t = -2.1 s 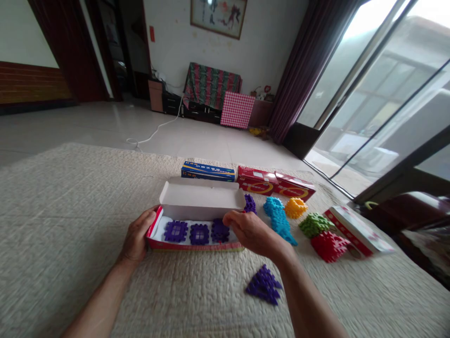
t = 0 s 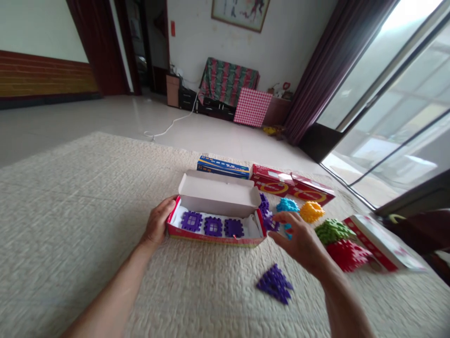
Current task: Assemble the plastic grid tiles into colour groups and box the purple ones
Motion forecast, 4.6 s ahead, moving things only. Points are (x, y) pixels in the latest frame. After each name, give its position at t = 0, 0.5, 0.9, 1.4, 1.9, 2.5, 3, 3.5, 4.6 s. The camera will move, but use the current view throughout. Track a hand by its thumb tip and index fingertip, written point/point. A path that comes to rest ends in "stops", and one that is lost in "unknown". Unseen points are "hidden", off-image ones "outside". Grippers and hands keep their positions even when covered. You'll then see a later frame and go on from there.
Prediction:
red cardboard box with open lid: (216, 221) (216, 219) (215, 220) (215, 219) (212, 220) (212, 220) (203, 219) (202, 219) (205, 219)
purple window grid tile: (271, 223) (217, 223) (209, 225) stops
purple solid square tile: hidden hidden hidden (267, 220) (267, 224) (266, 225) (263, 230) (263, 244) (229, 225)
left hand: (174, 202)/(180, 195) (173, 201)/(180, 196) (174, 201)/(180, 196) (175, 202)/(179, 195) (175, 202)/(178, 196) (174, 201)/(178, 197) (163, 197)/(168, 194) stops
right hand: (271, 231)/(271, 222) (221, 230)/(217, 220) (230, 220)/(230, 215) (264, 221)/(271, 216) (260, 221)/(269, 214) (271, 214)/(266, 212) (261, 220)/(259, 218) (275, 255)/(258, 237) (234, 230)/(229, 218)

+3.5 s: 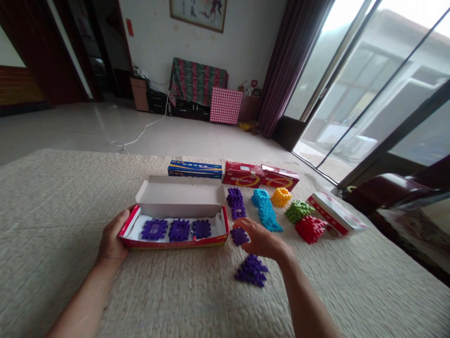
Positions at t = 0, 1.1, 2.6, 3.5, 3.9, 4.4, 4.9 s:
red cardboard box with open lid: (176, 224) (180, 224) (179, 224) (182, 224) (185, 220) (182, 222) (182, 225)
purple solid square tile: (240, 236) (204, 225) stops
purple window grid tile: (238, 212) hidden (238, 227) (220, 209) (160, 224) (157, 229) (157, 229)
right hand: (249, 244)/(233, 231) (207, 229)/(201, 218) (234, 231)/(238, 222) (216, 218)/(212, 200) (155, 235)/(154, 219) (165, 218)/(163, 212) (240, 206)/(245, 200)

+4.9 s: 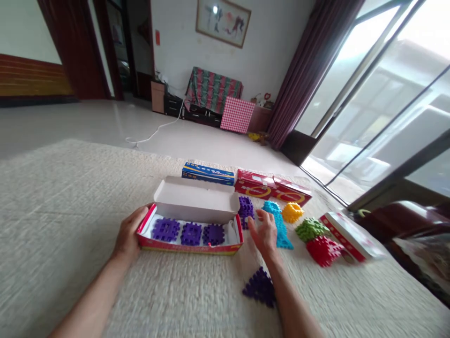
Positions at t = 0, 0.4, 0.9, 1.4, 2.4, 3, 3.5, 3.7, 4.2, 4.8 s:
purple open frame tile: (247, 222) (250, 219) (251, 237) (247, 215) (192, 233) stops
purple open frame tile: hidden hidden (246, 219) hidden hidden (246, 217) (247, 229) (247, 232) (243, 214) (217, 233)
right hand: (251, 216)/(256, 210) (245, 220)/(254, 210) (252, 246)/(246, 229) (242, 223)/(245, 211) (236, 209)/(234, 210) (241, 217)/(255, 206) (244, 237)/(251, 220) (250, 242)/(239, 223) (244, 224)/(239, 208) (234, 224)/(232, 211)

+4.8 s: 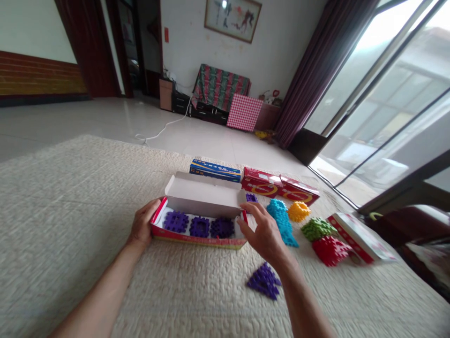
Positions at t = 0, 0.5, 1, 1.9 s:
right hand: (241, 219)/(239, 206) (239, 250)/(252, 230) (245, 253)/(247, 232) (247, 248)/(246, 232)

